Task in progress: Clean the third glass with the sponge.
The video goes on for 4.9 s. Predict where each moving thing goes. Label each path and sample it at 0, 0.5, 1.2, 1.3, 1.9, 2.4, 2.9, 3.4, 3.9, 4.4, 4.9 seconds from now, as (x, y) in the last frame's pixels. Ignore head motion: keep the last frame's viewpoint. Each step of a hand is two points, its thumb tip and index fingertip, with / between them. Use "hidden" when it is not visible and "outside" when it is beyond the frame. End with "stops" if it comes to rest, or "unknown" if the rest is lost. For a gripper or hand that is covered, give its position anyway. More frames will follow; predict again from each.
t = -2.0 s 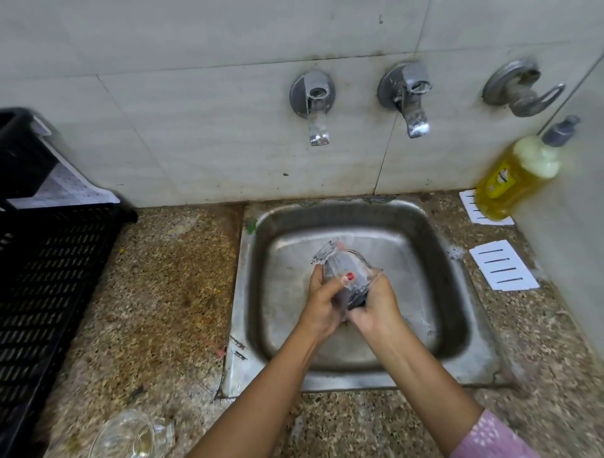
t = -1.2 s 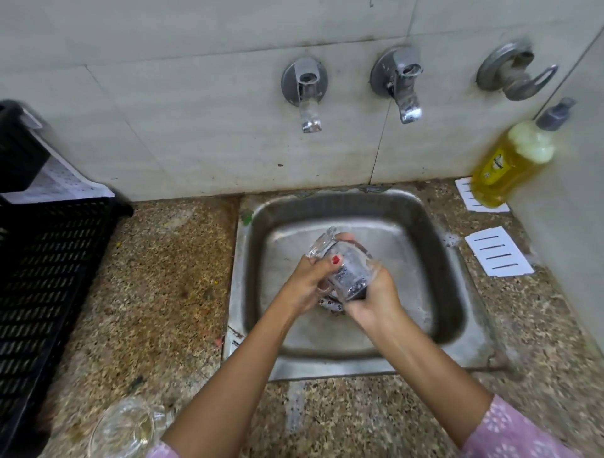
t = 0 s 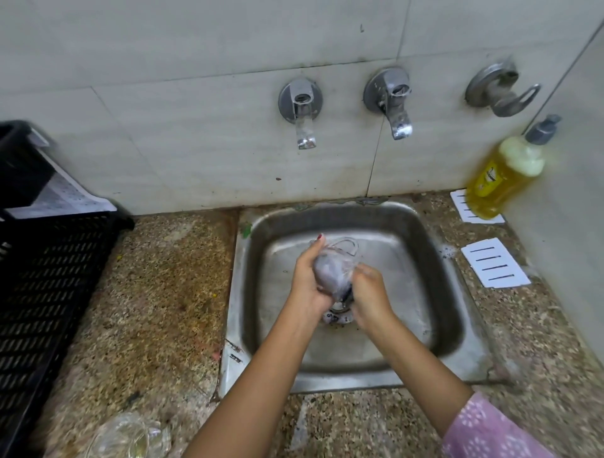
clear glass cup with handle: (334, 269) (339, 274) (334, 278) (335, 278) (325, 279) (339, 275) (335, 293) (326, 296) (321, 293) (329, 280) (325, 281)
dark soapy sponge: (341, 282) (351, 283) (345, 292) (344, 293) hidden hidden (358, 308) (336, 259) (342, 276) (364, 251) (359, 267)
left hand: (336, 238)/(348, 252) (343, 243)/(349, 254) (334, 254)/(343, 262) (337, 253)/(339, 258) (321, 258)/(333, 262) (352, 294)/(343, 248) (335, 269)/(345, 285) (327, 267)/(337, 273) (318, 264)/(332, 278) (315, 238)/(337, 270) (313, 246)/(335, 258)
right hand: (338, 268)/(326, 259) (340, 267)/(335, 256) (333, 285)/(322, 275) (332, 266)/(326, 254) (326, 274)/(321, 280) (346, 250)/(332, 257) (354, 264)/(346, 277) (331, 262)/(321, 250) (348, 263)/(331, 242) (352, 245)/(344, 242) (343, 262)/(340, 243)

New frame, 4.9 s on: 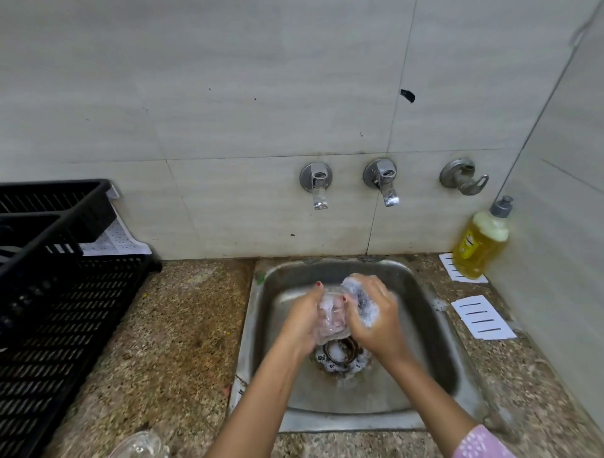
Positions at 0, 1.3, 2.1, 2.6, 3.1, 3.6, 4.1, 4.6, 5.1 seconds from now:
clear glass cup with handle: (331, 315) (340, 313) (349, 317) (341, 314) (337, 319) (335, 319) (351, 319) (326, 327) (334, 343)
dark soapy sponge: (360, 298) (369, 299) (360, 336) (366, 295) (366, 302) (364, 303) (362, 331) (353, 311) (357, 330)
left hand: (322, 285)/(340, 296) (333, 277)/(340, 302) (349, 305)/(341, 326) (334, 289)/(338, 317) (336, 290)/(347, 305) (328, 296)/(341, 306) (362, 311)/(355, 312) (320, 294)/(334, 307) (339, 313)/(345, 324)
right hand: (347, 293)/(345, 280) (358, 296)/(355, 284) (355, 308)/(348, 322) (358, 294)/(352, 290) (355, 300)/(350, 287) (350, 296)/(350, 287) (359, 307)/(351, 323) (361, 295)/(335, 274) (364, 289)/(362, 321)

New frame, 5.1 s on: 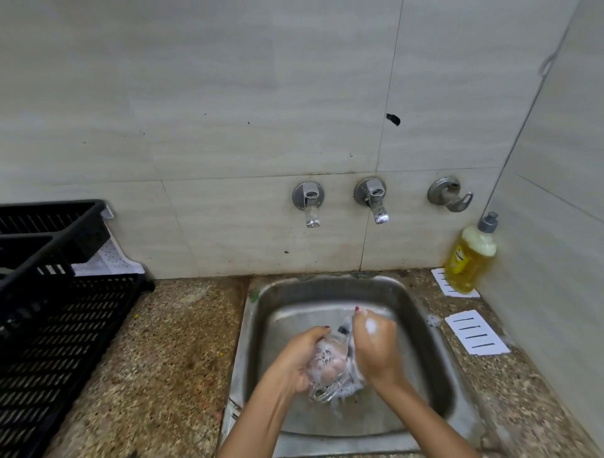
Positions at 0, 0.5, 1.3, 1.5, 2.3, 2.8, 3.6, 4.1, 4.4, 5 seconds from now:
clear glass cup with handle: (328, 362) (319, 355) (334, 356) (326, 361) (329, 351) (319, 352) (314, 352) (311, 358) (310, 354) (327, 347)
dark soapy sponge: (350, 348) (344, 332) (357, 340) (357, 350) (354, 374) (365, 334) (335, 351) (330, 357) (327, 358) (334, 351)
left hand: (332, 331)/(339, 342) (317, 327)/(326, 335) (331, 321)/(338, 337) (329, 324)/(340, 341) (306, 318)/(325, 330) (315, 318)/(335, 328) (316, 321)/(339, 333) (314, 328)/(333, 341) (310, 323)/(329, 338) (324, 319)/(332, 333)
right hand: (356, 306)/(355, 339) (338, 328)/(340, 326) (348, 299)/(338, 318) (349, 311)/(342, 329) (336, 329)/(332, 339) (381, 293)/(364, 297) (338, 346)/(327, 327) (327, 349)/(319, 332) (326, 350)/(318, 350) (327, 368)/(327, 368)

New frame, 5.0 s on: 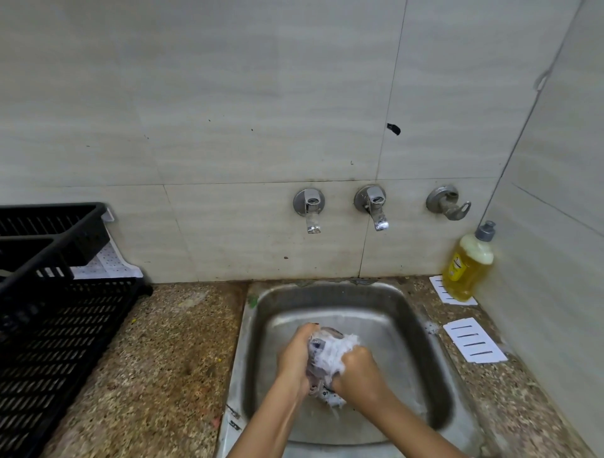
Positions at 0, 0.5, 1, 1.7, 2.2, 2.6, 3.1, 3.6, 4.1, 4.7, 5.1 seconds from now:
clear glass cup with handle: (327, 354) (330, 338) (338, 336) (335, 343) (339, 336) (340, 333) (338, 341) (343, 340) (339, 353) (334, 347) (337, 356)
dark soapy sponge: (333, 358) (336, 355) (343, 352) (341, 357) (347, 344) (348, 345) (344, 358) (355, 349) (349, 357) (344, 358) (342, 373)
left hand: (325, 325)/(331, 340) (327, 312)/(332, 318) (342, 316)/(346, 315) (338, 333)/(353, 316) (348, 305)/(332, 306) (349, 313)/(352, 313) (342, 345)/(349, 319) (346, 324)/(352, 330) (345, 320)/(359, 342) (334, 310)/(349, 332) (348, 345)/(357, 337)
right hand: (327, 375)/(326, 375) (331, 343)/(318, 341) (334, 312)/(319, 308) (337, 319)/(316, 315) (338, 335)/(330, 339) (345, 333)/(337, 342) (340, 317)/(327, 317) (344, 343)/(334, 344) (342, 358)/(335, 362) (340, 358)/(336, 367) (336, 336)/(318, 330)

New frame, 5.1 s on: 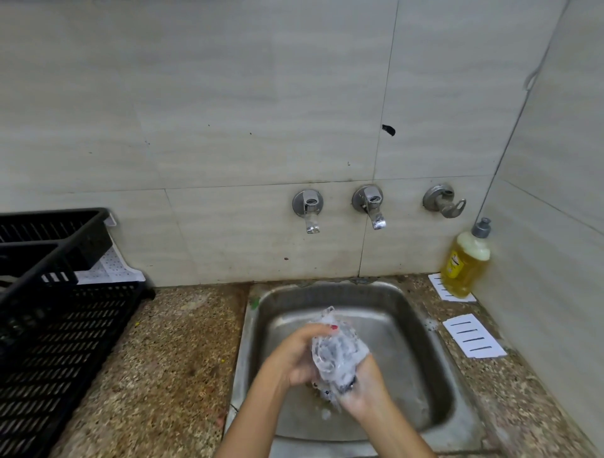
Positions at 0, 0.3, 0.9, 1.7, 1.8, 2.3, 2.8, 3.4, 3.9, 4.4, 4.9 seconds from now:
clear glass cup with handle: (338, 352) (343, 353) (326, 343) (316, 336) (314, 334) (326, 335) (340, 339) (337, 334) (342, 331) (353, 327) (348, 342)
dark soapy sponge: (343, 369) (354, 351) (338, 333) (335, 334) (345, 333) (354, 341) (352, 344) (348, 359) (353, 353) (360, 346) (360, 356)
left hand: (349, 341)/(358, 334) (347, 314)/(356, 338) (338, 345)/(333, 348) (324, 341)/(325, 345) (332, 342)/(317, 333) (321, 310)/(334, 314) (339, 317)/(347, 322) (342, 325)/(337, 303) (351, 315)/(358, 314) (361, 307)/(350, 299) (360, 344)/(362, 315)
right hand: (337, 333)/(319, 328) (349, 359)/(337, 356) (327, 339)/(323, 315) (321, 342)/(313, 328) (331, 342)/(326, 334) (363, 326)/(355, 330) (348, 341)/(332, 328) (343, 331)/(329, 319) (344, 348)/(337, 340) (355, 323)/(344, 315) (352, 329)/(337, 322)

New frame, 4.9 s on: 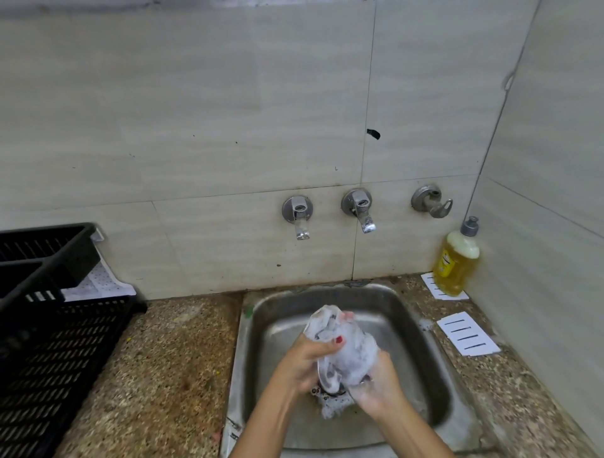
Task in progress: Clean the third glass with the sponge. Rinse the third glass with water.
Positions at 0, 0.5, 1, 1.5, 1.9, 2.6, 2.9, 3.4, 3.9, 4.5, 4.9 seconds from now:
clear glass cup with handle: (341, 348) (338, 337) (333, 347) (310, 346) (324, 347) (335, 340) (343, 358) (339, 349) (331, 357) (330, 362) (336, 365)
dark soapy sponge: (354, 361) (355, 347) (350, 338) (339, 342) (340, 349) (350, 353) (352, 375) (359, 348) (445, 370) (463, 322) (462, 323)
left hand: (352, 350)/(355, 319) (349, 320)/(359, 330) (341, 326)/(354, 327) (304, 329)/(334, 319) (321, 318)/(335, 327) (344, 321)/(352, 322) (355, 357)/(359, 344) (331, 323)/(347, 329) (315, 334)/(342, 339) (336, 339)/(347, 339) (333, 340)/(353, 346)
right hand: (345, 334)/(330, 328) (325, 352)/(329, 333) (331, 347)/(337, 329) (331, 343)/(330, 316) (330, 353)/(323, 342) (335, 360)/(343, 366) (343, 344)/(336, 342) (344, 349)/(339, 352) (437, 365)/(434, 343) (471, 336)/(467, 338) (451, 338)/(460, 325)

